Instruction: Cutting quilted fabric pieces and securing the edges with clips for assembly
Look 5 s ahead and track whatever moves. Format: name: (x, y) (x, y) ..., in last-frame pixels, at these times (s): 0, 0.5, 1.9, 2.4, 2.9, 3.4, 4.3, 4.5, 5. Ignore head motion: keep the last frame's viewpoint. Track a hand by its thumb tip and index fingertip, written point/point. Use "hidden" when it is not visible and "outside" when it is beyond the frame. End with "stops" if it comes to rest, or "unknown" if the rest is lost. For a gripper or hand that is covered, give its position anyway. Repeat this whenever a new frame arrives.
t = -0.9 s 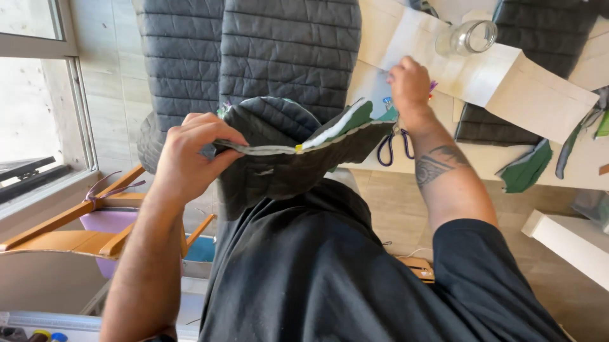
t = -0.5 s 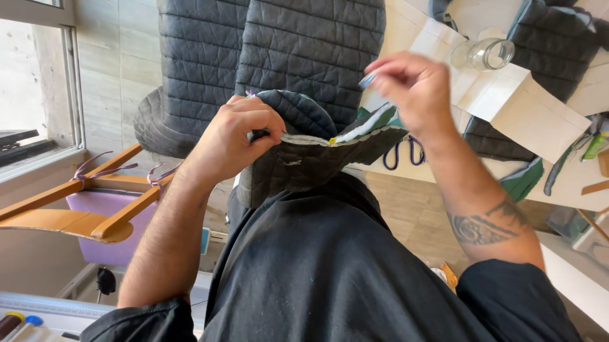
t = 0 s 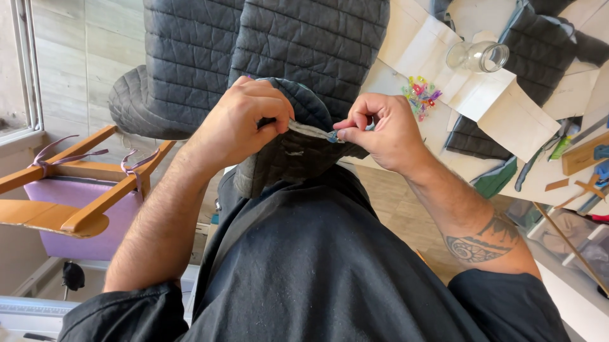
dark quilted fabric piece with green lining: (297, 147) (288, 146) (318, 149) (307, 142) (278, 148) (274, 150) (287, 121) (298, 115) (301, 121)
blue sewing clip: (333, 137) (303, 126) (300, 128) (312, 119) hidden hidden hidden hidden hidden
clear gray sewing clip: hidden hidden hidden (375, 55) (296, 120) (282, 122) (237, 39) (233, 37) (232, 38)
left hand: (281, 126)/(279, 134) (283, 126)/(281, 132) (277, 128)/(269, 126) (291, 128)/(276, 121) (289, 127)/(268, 121) (287, 128)/(264, 124) (296, 120)/(307, 75) (306, 111)/(302, 94) (301, 118)/(303, 98)
right hand: (337, 136)/(359, 135) (308, 127)/(336, 134) (395, 82)/(404, 75) (378, 56)/(374, 49) (299, 121)/(311, 115) (287, 121)/(308, 116) (309, 122)/(316, 102) (333, 127)/(356, 104) (338, 126)/(352, 118)

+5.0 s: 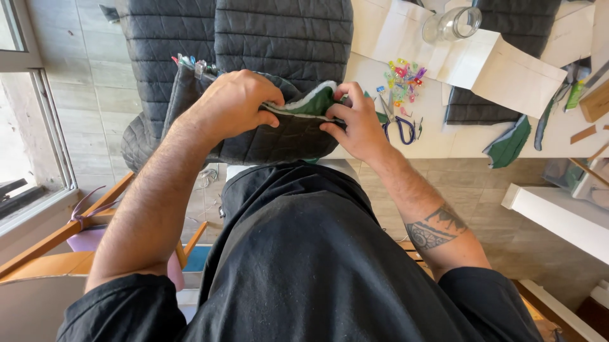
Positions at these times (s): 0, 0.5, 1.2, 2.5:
clear gray sewing clip: (200, 68) (185, 82) (196, 79) (194, 90)
left hand: (279, 126)/(277, 107) (269, 130)/(275, 104) (307, 129)/(295, 116) (302, 131)/(290, 130)
right hand: (317, 126)/(330, 115) (328, 128)/(338, 122) (334, 129)/(342, 126) (324, 105)/(322, 98)

